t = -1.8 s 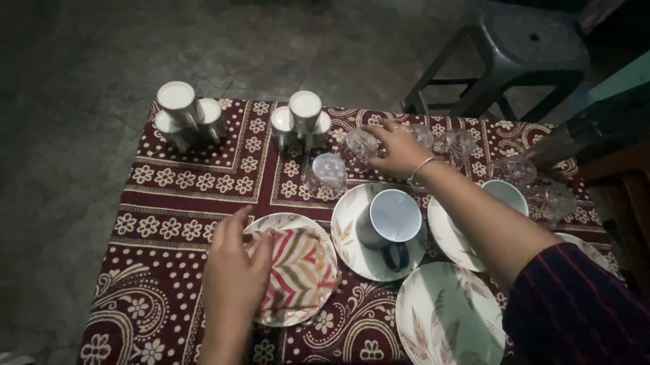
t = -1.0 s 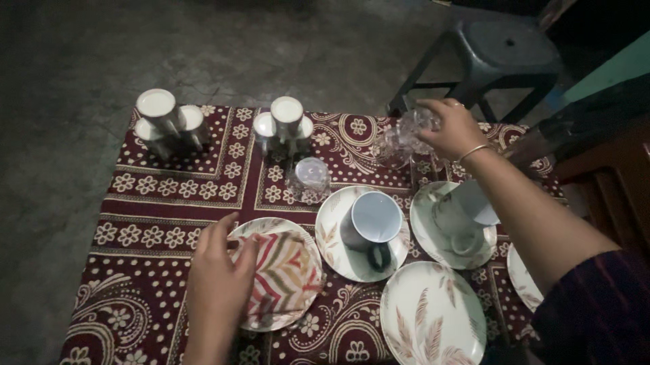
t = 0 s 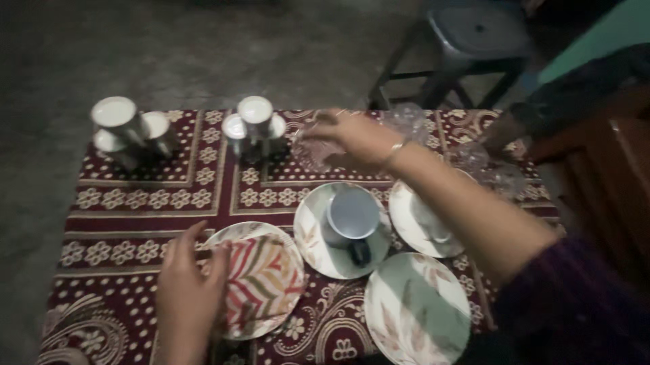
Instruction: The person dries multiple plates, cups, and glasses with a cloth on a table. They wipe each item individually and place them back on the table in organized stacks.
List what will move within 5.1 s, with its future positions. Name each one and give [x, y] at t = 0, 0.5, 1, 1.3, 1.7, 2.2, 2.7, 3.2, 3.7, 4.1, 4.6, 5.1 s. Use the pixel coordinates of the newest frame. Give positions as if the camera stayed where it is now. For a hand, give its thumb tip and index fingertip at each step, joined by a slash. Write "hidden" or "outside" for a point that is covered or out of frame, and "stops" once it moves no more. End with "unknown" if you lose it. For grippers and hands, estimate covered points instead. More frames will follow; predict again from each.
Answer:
clear cut-glass tumbler: [318, 149] [499, 159] [512, 154] stops
red zigzag-striped cloth: [259, 279] [259, 279] [259, 279] [259, 279] [259, 279] [259, 279] [231, 289] [224, 280] [274, 297] [282, 299] [69, 295] [114, 281]
white leaf-patterned plate: [251, 280] [251, 280] [251, 280] [251, 280] [251, 280] [251, 280] [238, 280] [193, 257] [138, 219] stops
white leaf-patterned plate: [416, 309] [416, 309] [416, 309] [416, 309] [416, 309] [416, 309] [416, 309] [416, 309] [416, 309] [420, 315] [260, 286] [241, 277]
white leaf-patterned plate: [341, 231] [341, 231] [341, 231] [348, 228] [327, 204] [320, 191] stops
black mug with pale blue interior: [350, 220] [350, 220] [350, 220] [354, 216] [330, 189] [324, 178] stops
left hand: [223, 243]/[200, 223] [244, 248]/[229, 227] [321, 269]/[304, 266] [332, 265]/[329, 265] [320, 242]/[317, 244] [303, 256]/[293, 248] [174, 298]/[168, 293] [142, 282]/[138, 278] [129, 266]/[110, 263] [241, 282]/[229, 285] [1, 280]/[15, 290] [53, 263]/[58, 257]
right hand: [323, 166]/[295, 135] [504, 168]/[497, 140] [489, 153]/[500, 115] [462, 168]/[452, 138] [458, 185]/[448, 154] [414, 264]/[406, 249] [274, 315]/[256, 289] [231, 298]/[211, 295] [362, 278]/[342, 266] [401, 262]/[379, 254] [306, 247]/[307, 235] [294, 253]/[299, 241]

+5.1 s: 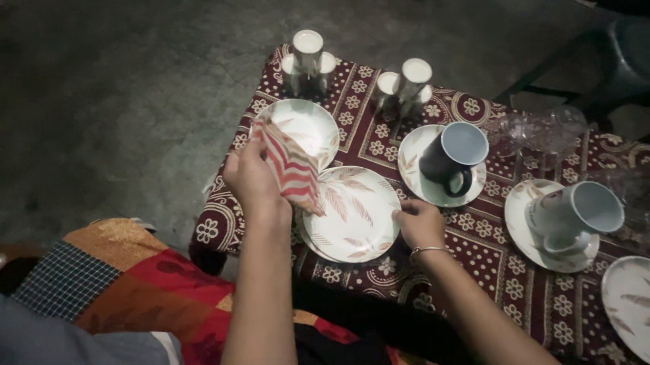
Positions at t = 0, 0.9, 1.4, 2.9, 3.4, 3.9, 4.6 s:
red zigzag-striped cloth: [289, 169] [402, 240] [419, 254] [360, 198] [349, 196] [376, 190] [373, 190]
white leaf-patterned plate: [351, 213] [451, 264] stops
white leaf-patterned plate: [343, 219] [343, 219] [343, 219] [345, 209] [354, 207] [355, 205] [355, 211]
left hand: [258, 140]/[261, 138] [389, 199]/[390, 205] [407, 221]/[406, 225] [297, 196]/[298, 185] [314, 199]/[301, 190] [317, 212]/[316, 214] [307, 222]/[294, 218]
right hand: [396, 212]/[401, 205] [540, 271]/[547, 269] [586, 308]/[595, 308] [349, 227]/[356, 193] [342, 212]/[335, 210] [390, 185]/[379, 182] [389, 191]/[380, 193]

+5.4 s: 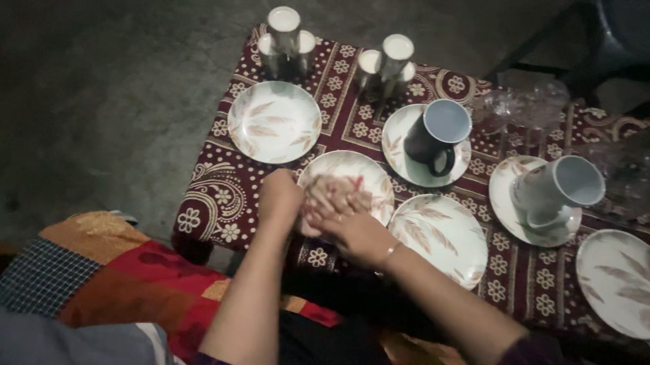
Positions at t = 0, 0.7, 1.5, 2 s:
red zigzag-striped cloth: [333, 200] [451, 244] [479, 243] [445, 265]
left hand: [303, 184]/[298, 182] [392, 257]/[381, 262] [389, 291]/[377, 272] [399, 273]/[382, 266]
right hand: [331, 234]/[309, 213] [439, 263]/[459, 227] [451, 256]/[475, 216] [429, 291]/[412, 262]

